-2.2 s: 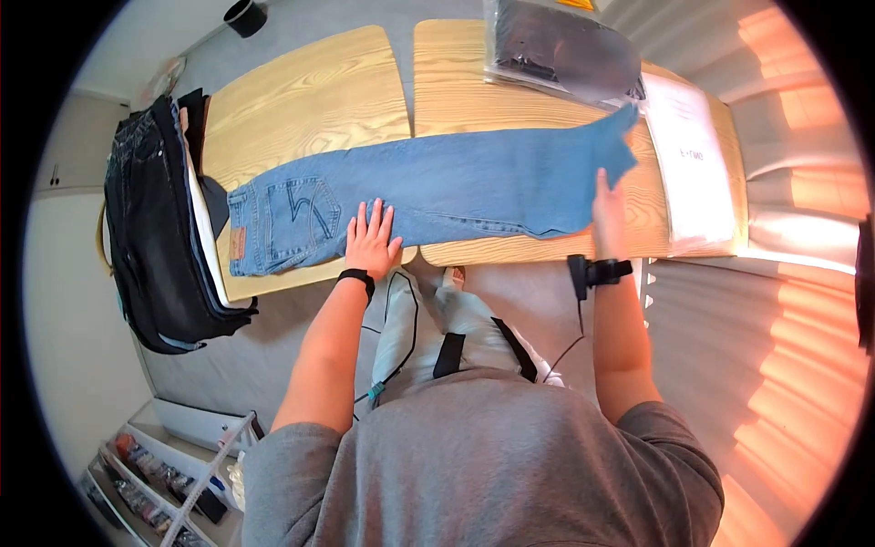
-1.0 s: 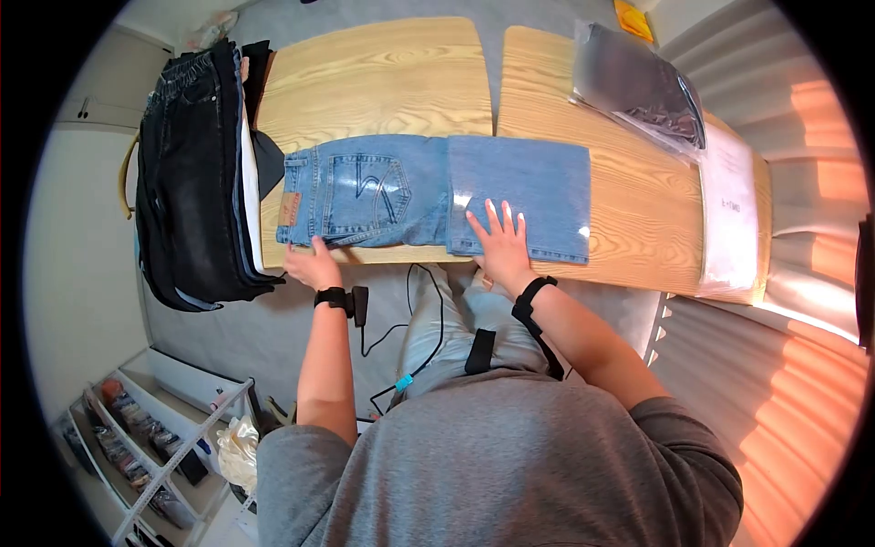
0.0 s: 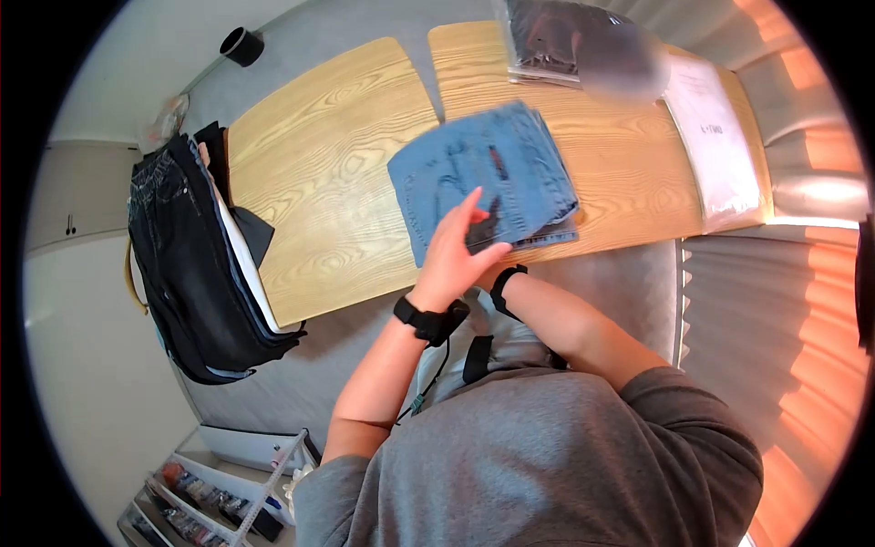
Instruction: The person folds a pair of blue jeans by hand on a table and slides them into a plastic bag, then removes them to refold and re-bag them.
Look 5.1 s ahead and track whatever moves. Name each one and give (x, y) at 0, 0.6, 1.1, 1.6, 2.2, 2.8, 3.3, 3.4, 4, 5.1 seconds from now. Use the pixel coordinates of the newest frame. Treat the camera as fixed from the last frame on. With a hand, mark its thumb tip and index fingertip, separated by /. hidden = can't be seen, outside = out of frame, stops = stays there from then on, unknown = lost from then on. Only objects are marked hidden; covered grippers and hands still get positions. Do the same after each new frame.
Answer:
blue jeans: (481, 178) (484, 191) (485, 188) (484, 188) (480, 195) (452, 181) (468, 174) (477, 170) stops
left hand: (499, 239)/(482, 192) (450, 261)/(433, 219) (469, 251)/(468, 205) (473, 251)/(476, 217) (420, 217)/(411, 218) (431, 242)/(427, 208) (436, 245)/(435, 211) (441, 242)/(441, 209) (455, 233)/(442, 209) (624, 147)/(623, 114)
right hand: (450, 232)/(442, 217) (552, 210)/(570, 196) (546, 187)/(553, 181) (557, 190)/(565, 169) (538, 183)/(566, 189) (485, 182)/(492, 154) (559, 175)/(565, 159) (630, 179)/(633, 179) (700, 177)/(702, 175) (664, 157)/(659, 156)

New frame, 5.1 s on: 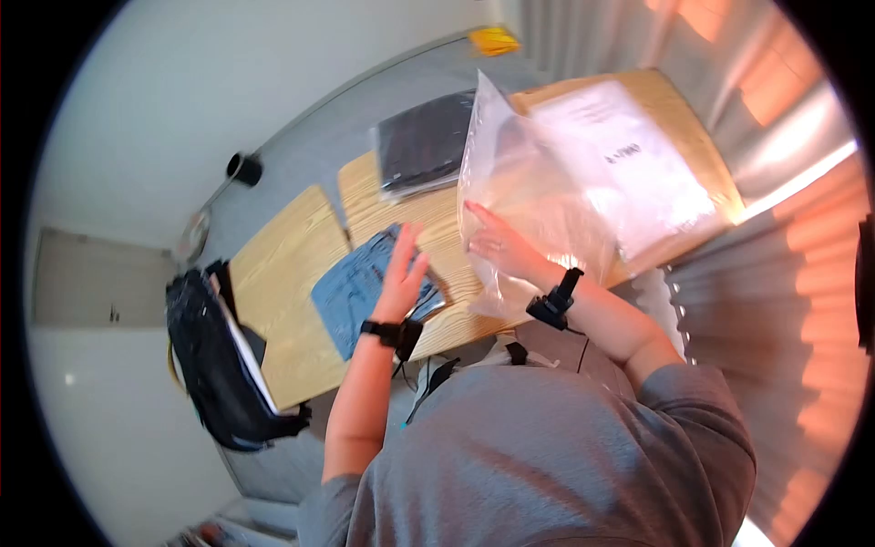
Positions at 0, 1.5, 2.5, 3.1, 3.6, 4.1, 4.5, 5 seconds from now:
blue jeans: (369, 290) (361, 299) (315, 349) (326, 348) (301, 346) (311, 340) (318, 335) (314, 321)
clear plastic bag: (526, 205) (292, 318) (255, 332) (255, 332) (255, 332) (255, 332) (255, 332) (277, 340)
left hand: (424, 255)/(418, 225) (273, 357)/(264, 348) (300, 387)/(305, 380) (315, 385)/(307, 378) (312, 367)/(286, 363) (336, 366)/(310, 349) (340, 363)/(322, 342) (340, 396)/(324, 383)
right hand: (471, 244)/(470, 244) (386, 278)/(393, 271) (315, 321)/(318, 315) (341, 322)/(343, 304) (319, 346)/(305, 315) (319, 339)/(328, 332) (327, 343)/(341, 318) (322, 326)/(328, 306)

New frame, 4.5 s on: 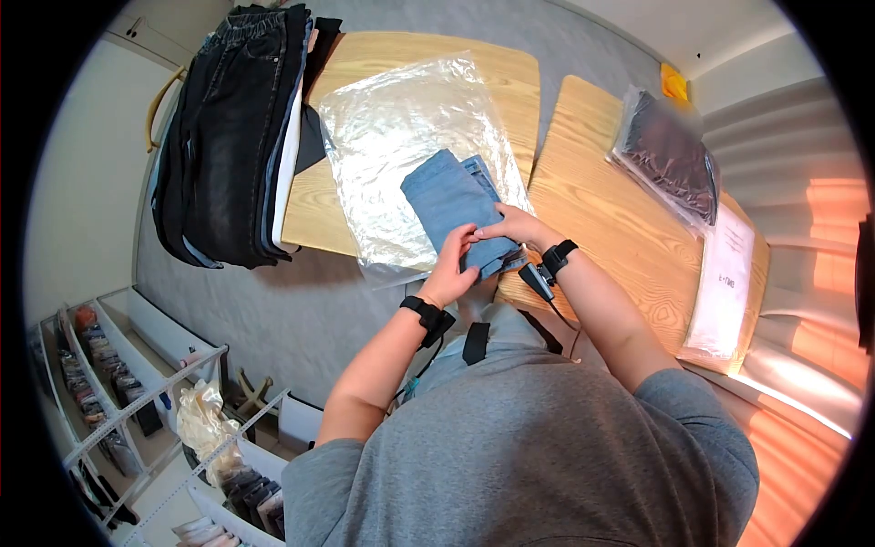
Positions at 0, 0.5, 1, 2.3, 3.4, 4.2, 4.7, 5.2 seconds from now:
blue jeans: (458, 208) (506, 199) (570, 215) (526, 292) (562, 297) (514, 249) (502, 235) (440, 172)
clear plastic bag: (421, 150) (410, 175) (424, 167) (443, 162) (468, 168) (455, 162) (467, 166) (432, 153)
left hand: (476, 264)/(476, 226) (407, 285)/(403, 260) (413, 258)/(413, 254) (453, 246)/(459, 238) (458, 245)/(472, 216) (449, 217)/(450, 203) (482, 226)/(489, 205) (452, 247)/(473, 214)
right hand: (477, 230)/(488, 208) (530, 225)/(530, 201) (592, 246)/(592, 224) (568, 311)/(559, 296) (601, 327)/(598, 304) (549, 270)/(546, 249) (524, 260)/(529, 234) (453, 200)/(464, 184)

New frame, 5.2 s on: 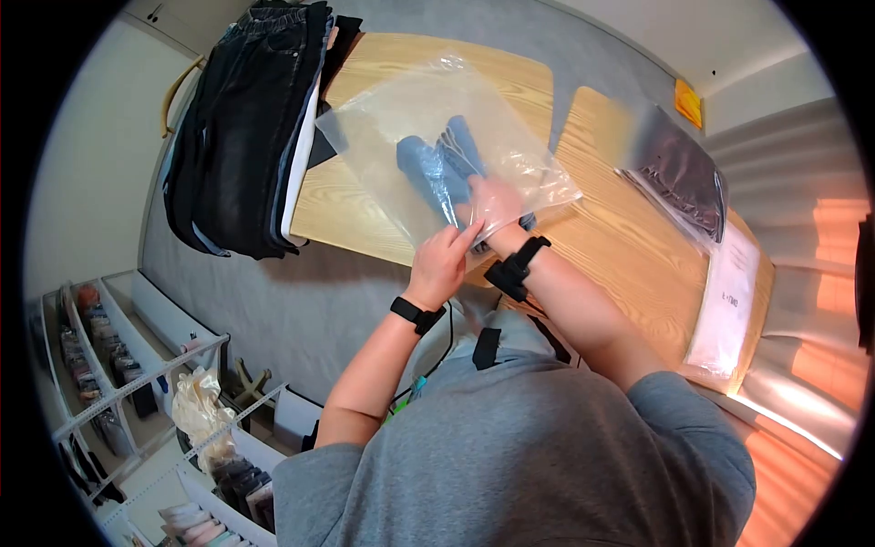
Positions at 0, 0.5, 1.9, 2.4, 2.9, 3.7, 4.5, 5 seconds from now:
blue jeans: (451, 175) (442, 199) (401, 115) (402, 126) (402, 126) (484, 204) (569, 135) (540, 193)
clear plastic bag: (444, 153) (435, 160) (413, 156) (424, 174) (424, 175) (640, 229) (615, 204) (543, 262)
left hand: (459, 248)/(481, 217) (448, 275)/(459, 250) (417, 289)/(413, 295) (390, 304)/(388, 308) (369, 270)/(382, 279) (174, 144)/(189, 194) (415, 155)/(414, 168) (398, 304)/(416, 304)
right hand: (462, 203)/(474, 187) (488, 225)/(488, 193) (417, 149)/(393, 123) (444, 221)/(430, 201) (529, 196)/(532, 199) (808, 160)/(798, 186) (727, 237)/(728, 256) (633, 323)/(622, 322)

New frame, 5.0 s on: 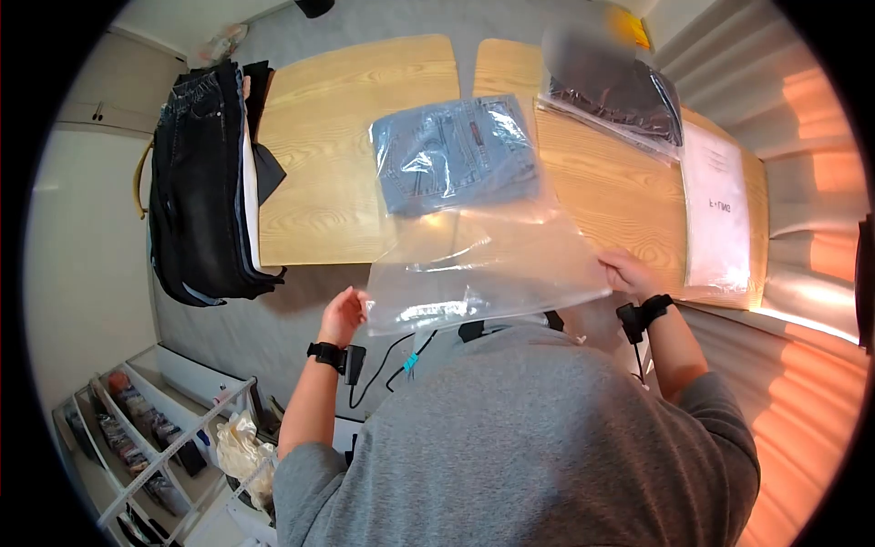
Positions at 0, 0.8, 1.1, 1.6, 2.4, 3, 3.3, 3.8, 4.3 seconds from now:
blue jeans: (454, 155) (452, 157) (455, 155) (450, 184) (458, 190) (448, 177) stops
clear plastic bag: (472, 219) (464, 203) (467, 194) (455, 184) (463, 190) (454, 176) stops
left hand: (348, 298)/(366, 294) (402, 240)/(414, 227) (386, 219)/(394, 223) (370, 210)/(389, 237) (373, 226)/(379, 242) (418, 205)/(416, 177) (436, 206)/(436, 173) (437, 206)/(437, 175) (421, 202)/(424, 170)
right hand: (596, 254)/(587, 257) (553, 216)/(530, 206) (548, 199)/(541, 196) (550, 186)/(544, 209) (556, 201)/(553, 214) (450, 203)/(446, 178) (463, 193)/(459, 164) (463, 189)/(459, 163) (484, 187)/(482, 160)

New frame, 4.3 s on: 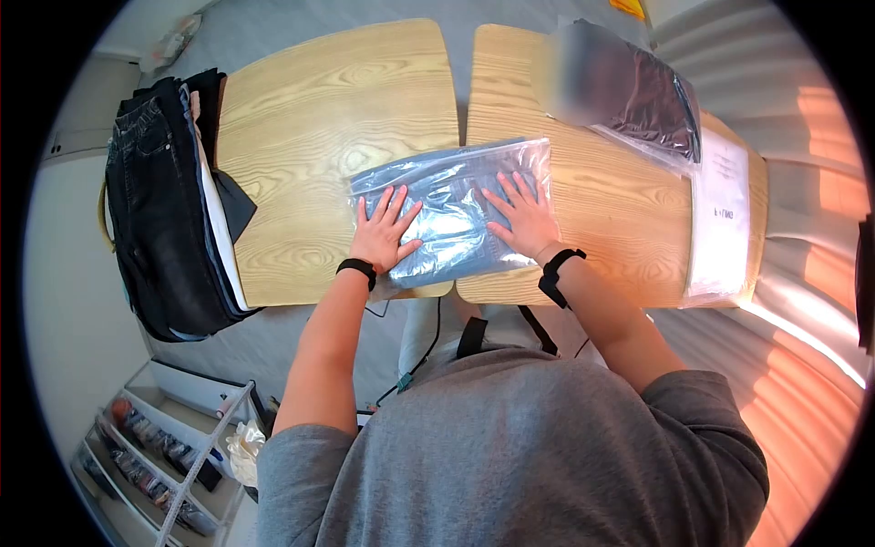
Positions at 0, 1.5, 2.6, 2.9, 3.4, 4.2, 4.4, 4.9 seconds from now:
blue jeans: (448, 212) (443, 211) (451, 213) (451, 215) (451, 215) (437, 120) (437, 128) (440, 184)
clear plastic bag: (451, 212) (450, 210) (454, 212) (456, 213) (453, 214) (438, 123) (438, 131) (443, 186)
left hand: (418, 239)/(419, 202) (437, 240)/(436, 202) (424, 253)/(422, 220) (407, 287)/(412, 257) (384, 285)/(395, 252) (298, 136)/(305, 128) (327, 164)/(312, 141) (347, 210)/(345, 205)
right hand: (490, 222)/(487, 188) (448, 230)/(442, 203) (490, 230)/(495, 197) (522, 269)/(512, 241) (533, 250)/(532, 217) (546, 128)/(556, 97) (529, 139)/(542, 109) (547, 163)/(547, 155)

